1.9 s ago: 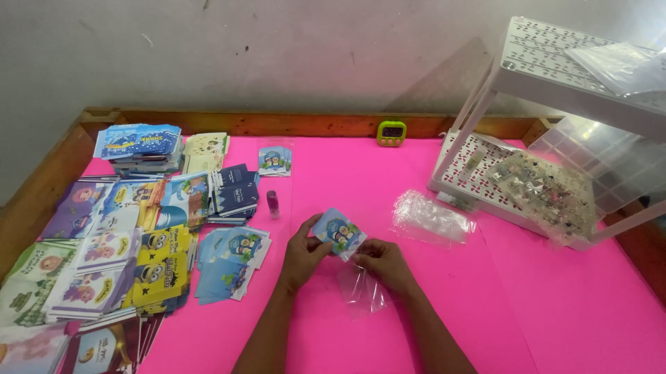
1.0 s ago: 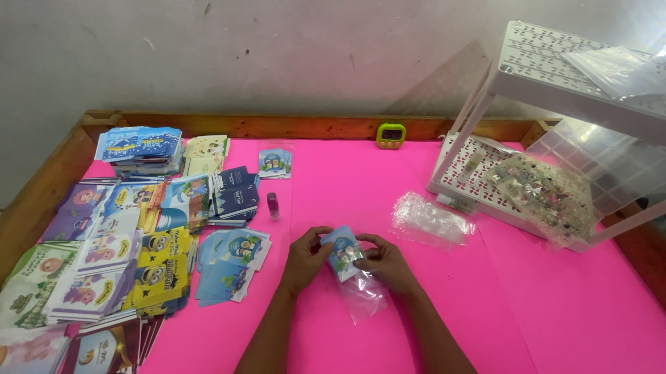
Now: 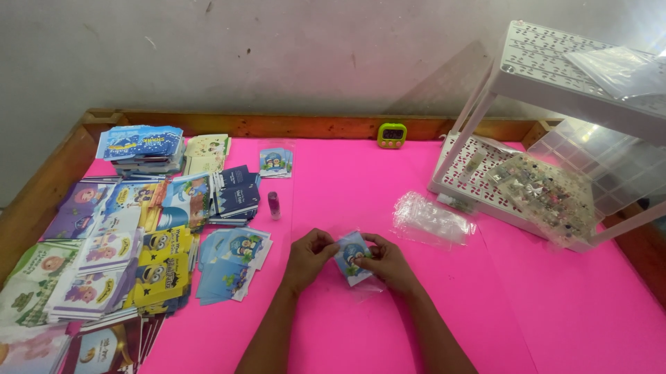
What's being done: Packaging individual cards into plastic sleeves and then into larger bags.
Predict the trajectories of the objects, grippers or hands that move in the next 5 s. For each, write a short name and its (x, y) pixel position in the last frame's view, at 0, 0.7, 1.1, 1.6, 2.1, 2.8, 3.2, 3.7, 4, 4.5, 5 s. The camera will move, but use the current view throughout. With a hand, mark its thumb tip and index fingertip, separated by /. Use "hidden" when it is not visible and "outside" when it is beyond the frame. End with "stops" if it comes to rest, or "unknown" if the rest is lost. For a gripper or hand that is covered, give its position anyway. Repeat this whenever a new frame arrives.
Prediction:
blue cartoon card envelope: (353, 259) (353, 259) (351, 260) (355, 269) (354, 269) (353, 268) (359, 229) (310, 174) (286, 155) (274, 160) (277, 163)
clear plastic sleeve: (357, 265) (354, 259) (352, 259) (354, 265) (353, 264) (352, 262) (359, 222) (311, 168) (287, 149) (274, 156) (277, 158)
left hand: (339, 247)/(334, 244) (339, 247)/(336, 239) (338, 247)/(338, 237) (343, 251)/(342, 247) (345, 253)/(345, 247) (342, 252)/(343, 245) (322, 234)/(315, 217) (329, 240)/(334, 236) (326, 236)/(329, 231) stops
right hand: (353, 263)/(356, 237) (351, 268)/(349, 242) (351, 271)/(347, 245) (352, 272)/(349, 244) (353, 271)/(351, 243) (352, 268)/(350, 243) (373, 238)/(379, 225) (324, 183)/(323, 176) (298, 163)/(297, 155) (283, 175)/(283, 156) (324, 201)/(330, 183)

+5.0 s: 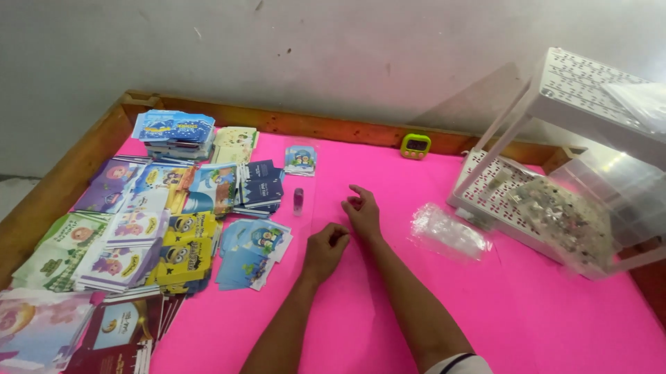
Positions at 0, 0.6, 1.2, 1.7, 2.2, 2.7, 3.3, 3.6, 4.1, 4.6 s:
blue cartoon card envelope: (255, 253) (255, 253) (264, 255) (269, 254) (364, 248) (371, 253) (356, 260) (349, 261) (351, 267) (353, 266)
purple glue stick: (298, 202) (298, 202) (298, 202) (298, 202) (298, 202) (298, 202) (298, 202) (298, 202) (298, 208) (312, 213)
left hand: (347, 237)/(347, 233) (311, 239)/(311, 227) (311, 239)/(310, 237) (309, 232)/(312, 231) (341, 238)/(331, 223) (351, 245)/(342, 226) (346, 244)/(340, 237) (307, 222)/(287, 206) (309, 212)/(298, 204) (313, 216)/(315, 203)
right hand: (344, 203)/(351, 186) (381, 247)/(379, 240) (404, 243)/(405, 236) (387, 245)/(386, 239) (375, 250)/(380, 235) (385, 241)/(388, 232) (378, 249)/(376, 240) (377, 250)/(376, 233) (376, 253)/(369, 241) (378, 253)/(373, 240)

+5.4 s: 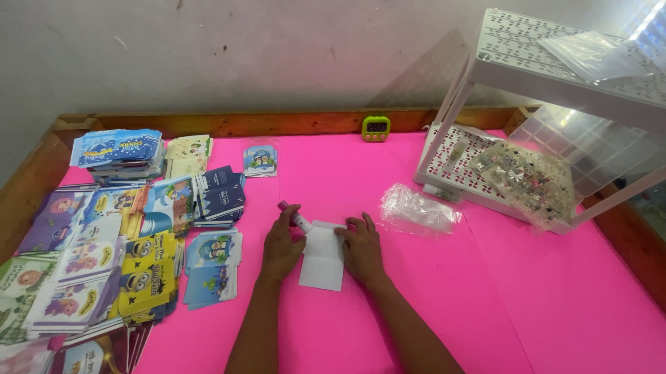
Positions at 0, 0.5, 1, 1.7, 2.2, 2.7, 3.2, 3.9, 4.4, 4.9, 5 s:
purple glue stick: (296, 217) (291, 218) (301, 219) (305, 220) (304, 230) (302, 234) (332, 217) (333, 209) (319, 207) (308, 208) (307, 208)
left hand: (301, 239)/(299, 207) (302, 218)/(301, 213) (309, 225)/(302, 216) (310, 226)/(306, 218) (312, 238)/(307, 231) (312, 242)/(308, 236) (344, 223)/(333, 215) (340, 217)/(332, 211) (325, 216)/(319, 210) (315, 215)/(307, 210) (313, 216)/(306, 209)
right hand: (347, 240)/(336, 233) (336, 243)/(336, 233) (335, 244)/(336, 232) (330, 246)/(335, 230) (330, 246)/(334, 230) (331, 247)/(335, 229) (330, 247)/(351, 208) (327, 248)/(349, 210) (327, 248)/(343, 214) stops

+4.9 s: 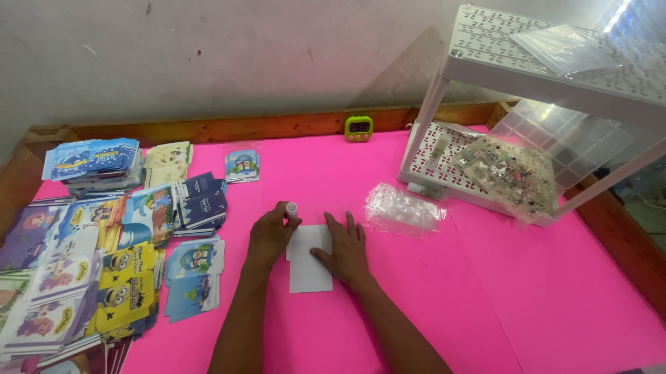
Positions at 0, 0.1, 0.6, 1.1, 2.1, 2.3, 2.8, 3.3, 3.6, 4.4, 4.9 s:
purple glue stick: (290, 212) (289, 213) (278, 228) (261, 202) (277, 206) stops
left hand: (299, 219)/(291, 214) (296, 220)/(289, 213) (271, 236)/(272, 223) (266, 205)/(253, 194) (280, 222)/(269, 203) (277, 225)/(263, 205) (283, 252)/(279, 246) (285, 246)/(283, 247) (289, 246)/(290, 246) (290, 250)/(295, 237) (292, 252)/(295, 240)

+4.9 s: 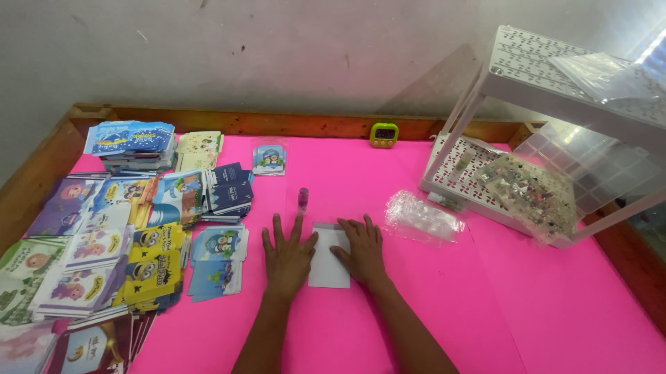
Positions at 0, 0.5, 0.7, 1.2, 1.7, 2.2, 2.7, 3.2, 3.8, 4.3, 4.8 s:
blue cartoon card envelope: (329, 256) (329, 256) (329, 258) (329, 258) (328, 258) (326, 257) (327, 257) (329, 256) (330, 253) (331, 252) (329, 242)
left hand: (312, 247)/(316, 236) (311, 250)/(311, 230) (311, 248)/(311, 225) (310, 251)/(324, 223) (310, 252)/(322, 229) (309, 252)/(316, 230) (308, 250)/(316, 231) (309, 250)/(316, 232) (304, 258)/(317, 233) (315, 275)/(314, 232) (316, 245)/(308, 244)
right hand: (333, 247)/(338, 220) (332, 247)/(336, 228) (333, 248)/(336, 233) (331, 248)/(335, 236) (334, 247)/(333, 233) (323, 253)/(334, 232) (326, 290)/(335, 236) (327, 279)/(331, 240) (328, 267)/(332, 239) (330, 260)/(339, 229) (344, 239)/(342, 223)

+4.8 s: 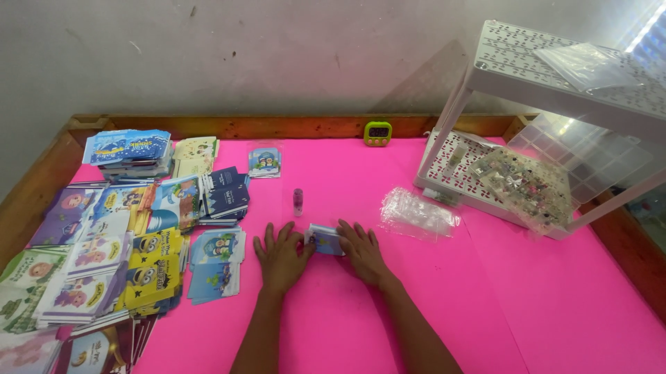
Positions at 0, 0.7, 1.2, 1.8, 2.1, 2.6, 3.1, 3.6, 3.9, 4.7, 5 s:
left hand: (312, 244)/(305, 244) (310, 246)/(310, 221) (334, 257)/(335, 244) (336, 265)/(339, 251) (338, 266)/(342, 252) (336, 262)/(336, 235) (336, 261)/(334, 248) (336, 265)/(337, 243) (326, 243)/(327, 242) (309, 240)/(314, 229) (309, 242)/(320, 234)
right hand: (339, 237)/(338, 222) (338, 252)/(341, 219) (362, 240)/(362, 212) (345, 239)/(355, 225) (345, 240)/(348, 228) (350, 239)/(350, 228) (344, 242)/(346, 234) (352, 238)/(353, 228) (353, 228)/(354, 227) (374, 226)/(380, 217) (367, 235)/(370, 234)

